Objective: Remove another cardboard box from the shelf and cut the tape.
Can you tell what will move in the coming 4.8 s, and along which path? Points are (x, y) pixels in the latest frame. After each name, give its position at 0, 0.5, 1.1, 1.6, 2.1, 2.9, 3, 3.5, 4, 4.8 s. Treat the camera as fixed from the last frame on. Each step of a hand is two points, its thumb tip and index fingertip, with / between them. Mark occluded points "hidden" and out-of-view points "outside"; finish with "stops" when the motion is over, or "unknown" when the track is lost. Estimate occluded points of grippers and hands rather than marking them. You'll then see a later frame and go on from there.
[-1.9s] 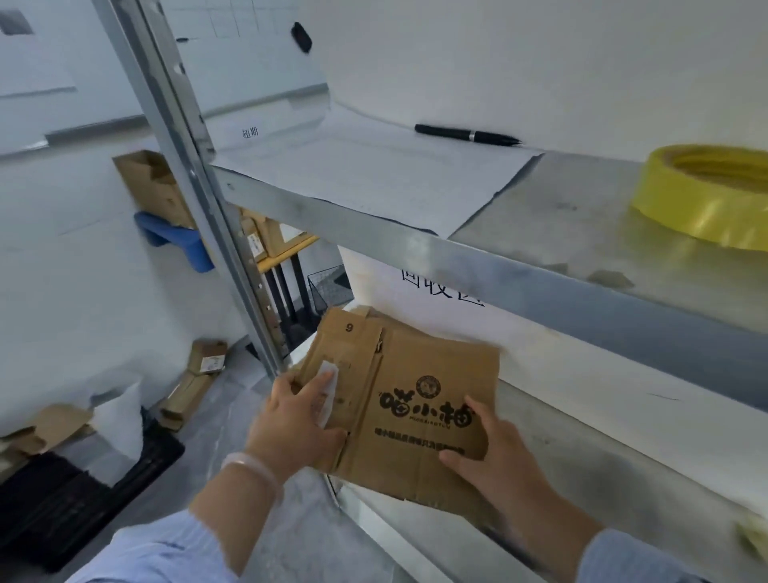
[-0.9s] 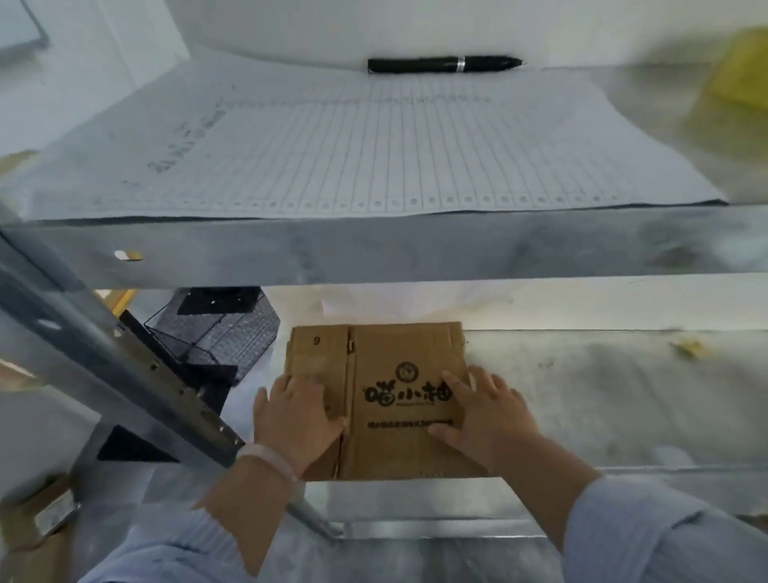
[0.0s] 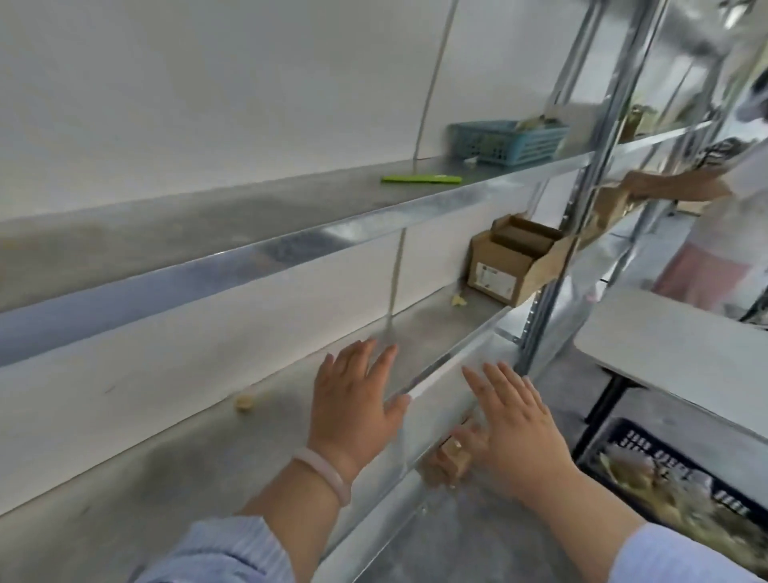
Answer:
small brown cardboard box: (510, 267) (510, 267) (510, 267) (510, 267) (496, 270) (472, 287) (461, 290) (425, 307) (425, 317) (425, 316)
strip of clear packing tape: hidden hidden hidden hidden hidden hidden hidden (427, 288) (419, 305) (413, 314)
left hand: (405, 396)/(390, 355) (517, 334)/(503, 305) (517, 285)/(504, 266) (541, 264)/(524, 245) (519, 269)/(514, 259) (448, 270)/(425, 278) (447, 260)/(418, 263) (421, 309)/(418, 302) (434, 325)/(415, 317) (423, 334)/(424, 331)
right hand: (456, 420)/(466, 355) (556, 344)/(574, 308) (537, 286)/(551, 264) (544, 266)/(542, 247) (525, 268)/(521, 280) (505, 275)/(500, 255) (493, 281)/(487, 257) (449, 304)/(439, 283) (451, 318)/(436, 299) (441, 317)/(423, 298)

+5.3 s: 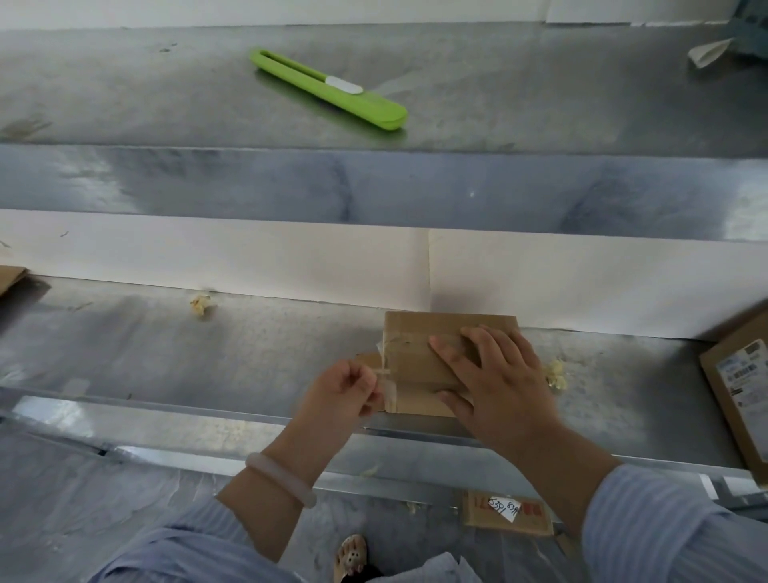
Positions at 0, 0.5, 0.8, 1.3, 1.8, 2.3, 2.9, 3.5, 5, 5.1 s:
small brown cardboard box: (446, 364) (446, 363) (444, 364) (435, 372) (416, 374) (410, 377) (408, 375) (407, 371) (400, 376) (401, 377)
strip of clear packing tape: (389, 367) (394, 345) (392, 346) (386, 362) (375, 363) (376, 364) (377, 366) (377, 366) (377, 380) (378, 381)
left hand: (370, 375)/(373, 385) (387, 349)/(386, 343) (377, 328)/(374, 310) (382, 327)/(395, 327) (394, 323)/(392, 332) (383, 322)/(391, 329) (378, 328)/(387, 329) (379, 328)/(392, 326) (374, 343)/(388, 338) (370, 344)/(382, 339)
right hand: (441, 391)/(442, 339) (441, 391)/(442, 340) (437, 392)/(438, 345) (440, 372)/(434, 351) (425, 381)/(421, 357) (422, 382)/(417, 356) (421, 380)/(416, 355) (421, 377)/(415, 352) (424, 359)/(426, 330) (425, 360)/(426, 329)

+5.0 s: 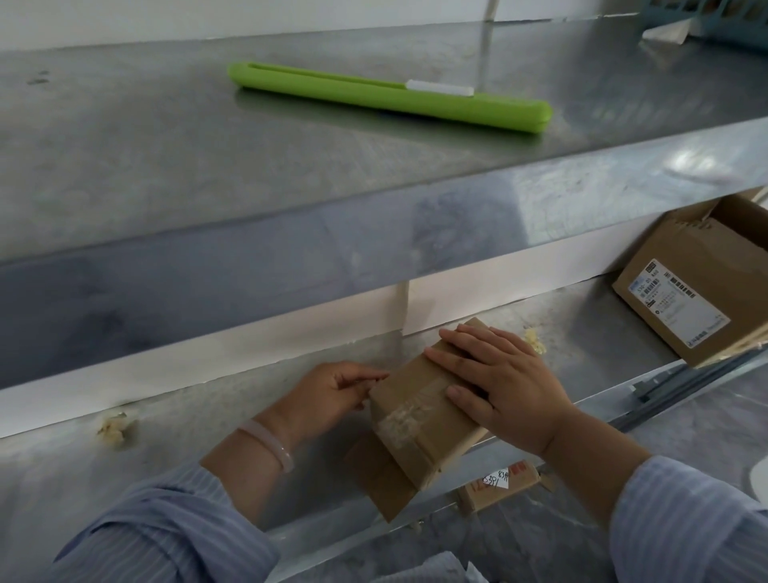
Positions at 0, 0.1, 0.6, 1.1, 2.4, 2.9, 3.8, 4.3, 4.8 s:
small brown cardboard box: (430, 406) (431, 407) (430, 408) (425, 402) (422, 391) (424, 387) (435, 379) (447, 372) (450, 373)
strip of clear packing tape: (400, 421) (401, 421) (400, 423) (383, 396) (378, 385) (375, 381) (384, 383) (370, 385) (373, 378)
left hand: (377, 382)/(395, 371) (373, 386)/(388, 374) (375, 377)/(375, 382) (357, 375)/(351, 373) (374, 359)/(370, 347) (361, 371)/(359, 348) (372, 365)/(372, 351) (478, 355)/(451, 335) (466, 364)/(446, 336)
right hand: (449, 378)/(429, 347) (451, 378)/(429, 347) (449, 381)/(430, 348) (442, 372)/(428, 343) (436, 368)/(427, 340) (434, 367)/(427, 341) (447, 358)/(422, 318) (488, 355)/(485, 311) (523, 375)/(504, 367)

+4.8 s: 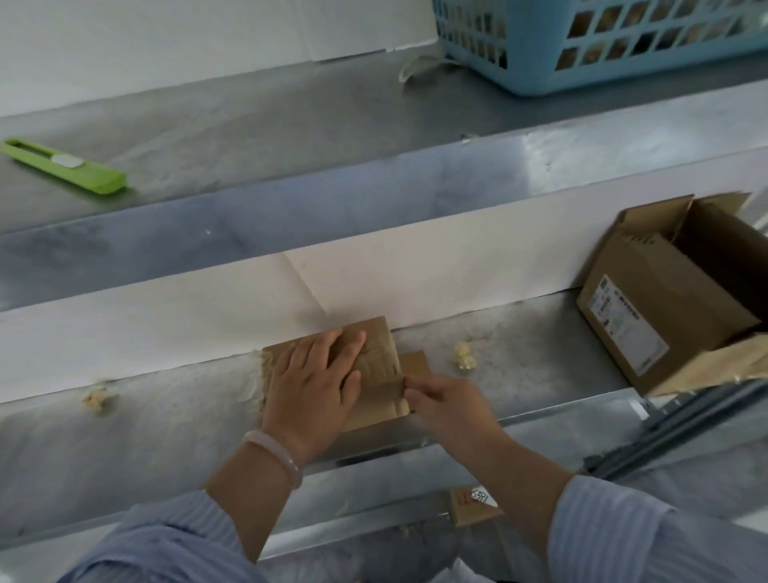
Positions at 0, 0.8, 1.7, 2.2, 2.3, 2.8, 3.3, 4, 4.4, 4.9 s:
small brown cardboard box: (340, 379) (337, 375) (337, 370) (346, 378) (346, 386) (348, 395) (341, 377) stops
left hand: (353, 371)/(352, 343) (358, 358)/(355, 323) (358, 347)/(349, 313) (358, 373)/(362, 346) (358, 384)/(369, 353) (352, 382)/(350, 345) (355, 355)/(346, 323) (353, 344)/(338, 311) stops
right hand: (410, 387)/(400, 377) (399, 362)/(400, 371) (404, 371)/(402, 357) (425, 356)/(411, 343) (414, 345)/(400, 335) (394, 350)/(381, 344) (392, 391)/(382, 373) (403, 375)/(405, 368) (412, 367)/(409, 368) (404, 378)/(403, 384)

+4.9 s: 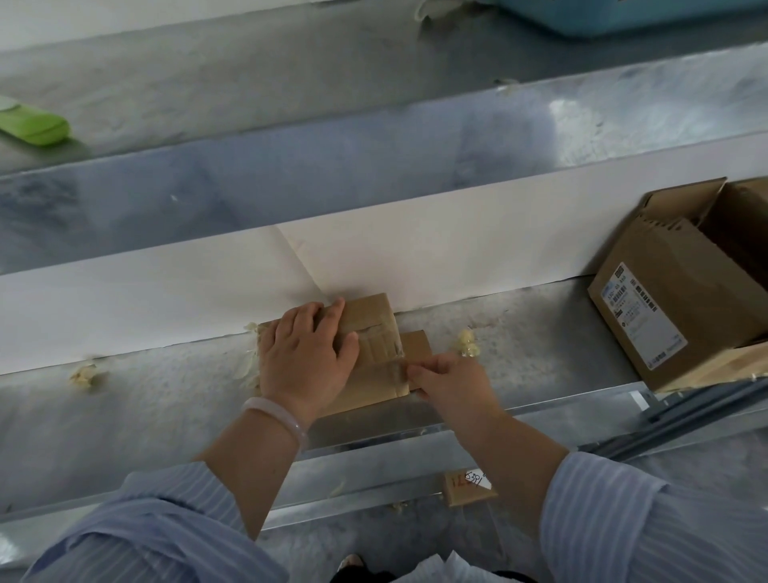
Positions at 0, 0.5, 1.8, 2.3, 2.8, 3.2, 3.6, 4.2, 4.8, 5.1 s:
small brown cardboard box: (336, 357) (336, 358) (352, 384) (336, 379) (311, 383) (319, 382) (321, 381) (315, 385) (321, 381) (311, 380)
strip of clear packing tape: (252, 353) (252, 353) (260, 356) (273, 337) (260, 349) (270, 344) (284, 348) (275, 336) (290, 342) (314, 327)
left hand: (351, 331)/(337, 297) (349, 331)/(336, 297) (354, 354)/(362, 329) (271, 355)/(267, 350) (251, 352)/(254, 358) (270, 347)/(268, 341) (263, 346)/(269, 352) (277, 336)/(272, 330) (282, 357)/(276, 325) (272, 369)/(296, 326)
right hand: (405, 366)/(403, 372) (416, 388)/(400, 363) (391, 353)/(386, 332) (373, 345)/(344, 328) (322, 416)/(335, 358) (320, 414)/(329, 354) (322, 417)/(332, 358) (298, 358)/(310, 332) (295, 332)/(304, 338) (320, 324)/(324, 331)

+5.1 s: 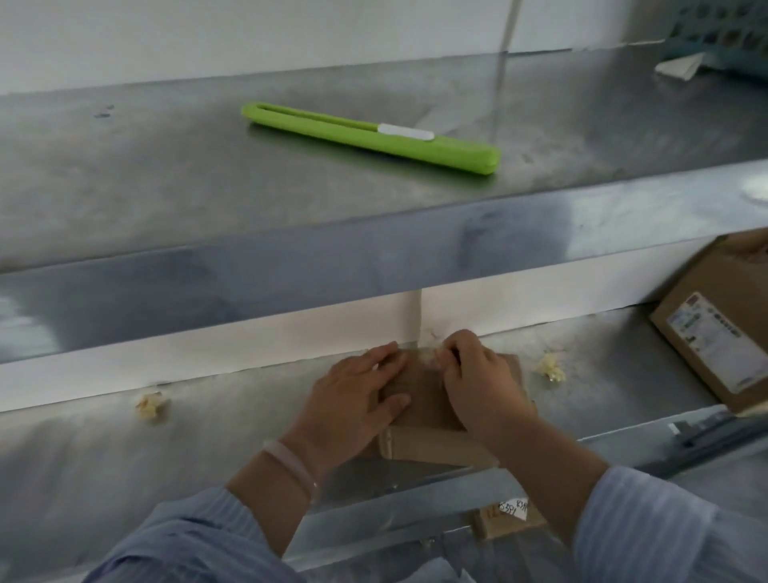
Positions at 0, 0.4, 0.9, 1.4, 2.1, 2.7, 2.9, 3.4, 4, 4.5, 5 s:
small brown cardboard box: (438, 406) (439, 409) (443, 408) (442, 410) (446, 410) (449, 412) (453, 410) (451, 411) (451, 408) (452, 405) (460, 405)
strip of clear packing tape: (434, 352) (427, 370) (424, 379) (414, 380) (478, 380) (460, 389) (476, 388) (472, 389) (511, 388) (521, 377) (536, 382)
left hand: (406, 395)/(406, 351) (410, 393)/(416, 355) (427, 395)/(418, 353) (424, 396)/(420, 354) (426, 398)/(419, 349) (438, 392)/(434, 359) (438, 391)/(436, 359) (437, 392)/(436, 359) (438, 389)/(448, 365) (467, 387)/(458, 359) (469, 385)/(460, 357)
right hand: (443, 349)/(443, 356) (446, 382)/(428, 367) (430, 371)/(417, 361) (421, 375)/(429, 390) (488, 370)/(493, 372) (457, 374)/(472, 378) (508, 372)/(509, 373) (469, 370)/(478, 376) (492, 371)/(491, 369) (522, 375)/(533, 382) (554, 361)/(549, 379)

